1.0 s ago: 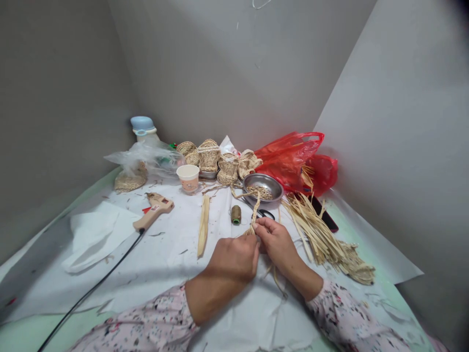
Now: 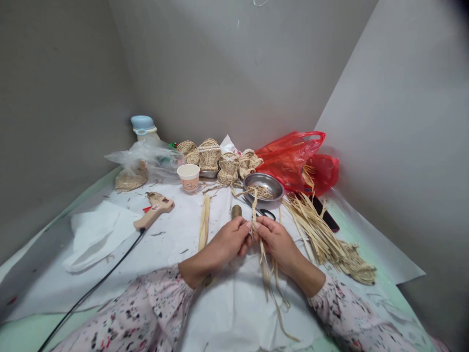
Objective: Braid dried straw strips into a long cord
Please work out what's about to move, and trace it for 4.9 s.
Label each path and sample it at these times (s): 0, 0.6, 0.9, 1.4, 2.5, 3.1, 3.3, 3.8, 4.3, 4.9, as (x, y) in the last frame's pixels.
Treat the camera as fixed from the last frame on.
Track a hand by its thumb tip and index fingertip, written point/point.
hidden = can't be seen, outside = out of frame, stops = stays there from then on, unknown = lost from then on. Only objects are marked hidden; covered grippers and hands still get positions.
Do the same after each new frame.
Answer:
braided straw cord: (254, 218) (252, 219) (249, 219) (244, 216) (251, 219) (255, 218) (255, 218) (258, 217) (256, 216) (250, 217)
left hand: (253, 222)/(252, 235) (255, 227)/(250, 242) (250, 227)/(247, 241) (249, 221)/(240, 233) (252, 228)/(253, 240) (247, 229)/(246, 236) (251, 235)/(249, 241) (255, 248)/(255, 249) (251, 223)/(255, 231) (253, 227)/(251, 242)
right hand: (255, 224)/(255, 232) (254, 227)/(251, 231) (255, 225)/(254, 233) (250, 241)/(241, 232) (252, 229)/(248, 232) (256, 229)/(255, 234) (257, 228)/(255, 232) (258, 224)/(257, 229) (257, 225)/(256, 230) (258, 225)/(252, 227)

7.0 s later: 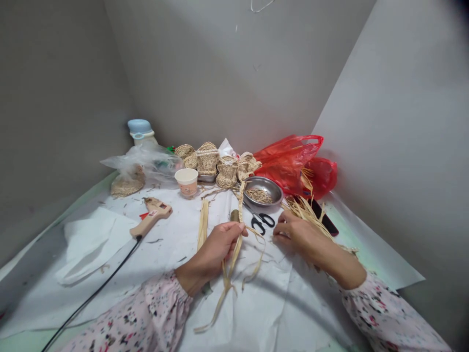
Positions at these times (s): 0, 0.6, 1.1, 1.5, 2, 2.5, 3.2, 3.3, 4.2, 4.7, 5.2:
braided straw cord: (240, 215) (240, 216) (241, 218) (241, 218) (244, 218) (247, 218) (249, 217) (249, 216) (251, 217) (249, 218) (245, 218)
thin straw strip: (280, 230) (261, 270) (263, 274) (261, 278) (244, 291) hidden hidden hidden hidden hidden hidden
left hand: (246, 224)/(246, 236) (247, 225)/(248, 235) (249, 227)/(248, 238) (250, 229)/(247, 240) (253, 232)/(252, 241) (250, 235)/(250, 247) (248, 236)/(247, 248) (249, 239)/(248, 249) (248, 223)/(249, 233) (256, 231)/(251, 248) (249, 234)/(249, 246)
right hand: (279, 234)/(275, 237) (252, 231)/(246, 227) (253, 232)/(251, 231) (253, 236)/(247, 232) (256, 229)/(245, 222) (253, 233)/(246, 236) (255, 232)/(249, 234) (255, 232)/(249, 234) (254, 227)/(253, 234) (254, 232)/(250, 238) (259, 234)/(252, 241)

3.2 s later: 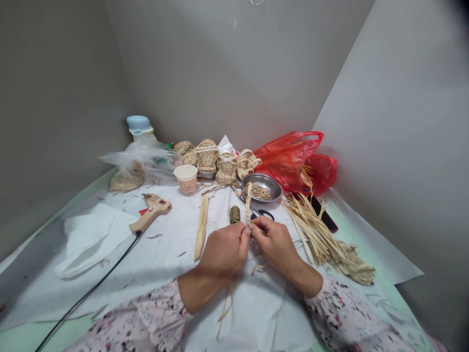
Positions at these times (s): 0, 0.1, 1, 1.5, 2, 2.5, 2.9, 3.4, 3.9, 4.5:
braided straw cord: (248, 212) (248, 212) (250, 213) (247, 214) (244, 213) (241, 210) (243, 211) (249, 214) (242, 210) (239, 208)
pale straw strip: hidden hidden hidden hidden hidden hidden hidden hidden (309, 243) (293, 196)
left hand: (246, 231)/(245, 243) (248, 234)/(247, 244) (246, 218)/(247, 229) (254, 226)/(249, 243) (247, 229)/(247, 242) (247, 221)/(245, 234) (247, 222)/(246, 234) (257, 231)/(255, 244) (246, 222)/(246, 233) (245, 221)/(248, 230)
right hand: (253, 227)/(247, 230) (253, 227)/(248, 229) (252, 222)/(251, 229) (252, 227)/(248, 233) (257, 229)/(250, 236) (251, 248)/(242, 237) (257, 227)/(253, 225) (251, 223)/(254, 233) (302, 237)/(308, 238) (272, 213)/(268, 211)

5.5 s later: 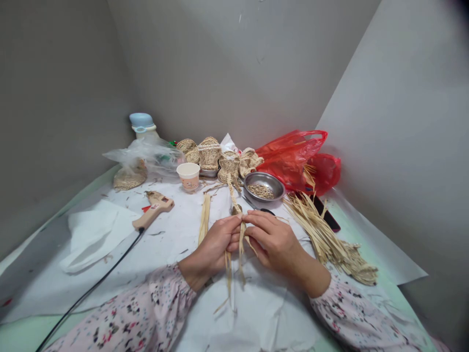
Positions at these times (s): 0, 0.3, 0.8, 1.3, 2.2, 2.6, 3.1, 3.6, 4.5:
braided straw cord: (235, 204) (237, 204) (246, 209) (249, 209) (251, 214) (252, 211) (255, 210) (257, 210) (249, 211)
pale straw strip: (241, 246) (241, 254) (241, 270) (245, 273) (246, 277) (238, 280) hidden hidden hidden
left hand: (247, 216)/(245, 222) (247, 218)/(246, 225) (254, 223)/(251, 234) (255, 226)/(252, 236) (252, 231)/(250, 240) (246, 226)/(244, 233) (255, 243)/(252, 248) (263, 249)/(256, 254) (256, 227)/(253, 243)
right hand: (253, 239)/(242, 235) (259, 238)/(244, 230) (257, 225)/(252, 226) (256, 224)/(253, 226) (254, 229)/(250, 232) (256, 225)/(253, 229) (257, 220)/(255, 225) (258, 219)/(258, 224) (257, 228)/(252, 233)

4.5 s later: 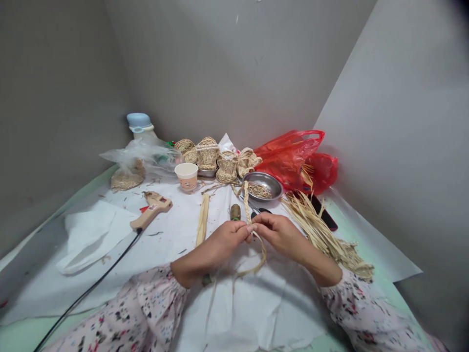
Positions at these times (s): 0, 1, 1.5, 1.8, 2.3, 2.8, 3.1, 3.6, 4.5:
braided straw cord: (247, 210) (242, 206) (252, 209) (244, 208) (240, 200) stops
wide straw strip: hidden hidden hidden hidden hidden hidden hidden (307, 228) (310, 190)
left hand: (254, 227)/(251, 243) (247, 219)/(240, 236) (254, 228)/(252, 243) (254, 228)/(252, 242) (247, 221)/(248, 234) stops
right hand: (255, 227)/(250, 233) (250, 241)/(241, 237) (249, 181)/(246, 187) (236, 182)/(235, 188) (310, 237)/(316, 240) (309, 236)/(315, 240) (311, 239)/(318, 244) (308, 228)/(307, 231) (329, 190)/(317, 180)

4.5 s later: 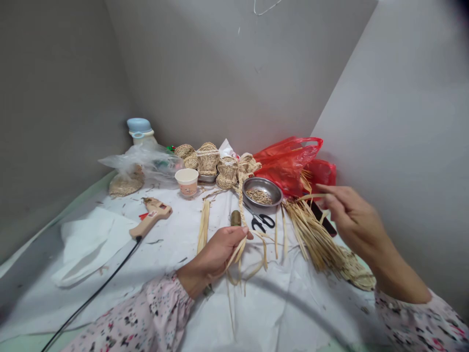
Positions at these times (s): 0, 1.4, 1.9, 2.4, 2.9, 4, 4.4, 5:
wide straw strip: (311, 198) (256, 289) (259, 288) (263, 289) (260, 293) (249, 300) (247, 300) (241, 304)
left hand: (251, 228)/(252, 241) (249, 228)/(245, 238) (249, 229)/(246, 240) (249, 230)/(246, 242) (252, 235)/(245, 249) (252, 235)/(248, 246) (250, 236)/(249, 247) (244, 231)/(242, 239)
right hand: (331, 199)/(318, 188) (251, 228)/(246, 224) (250, 229)/(248, 229) (252, 232)/(248, 229) (254, 235)/(251, 226) (254, 232)/(243, 231) (252, 235)/(247, 238) (254, 232)/(252, 236)

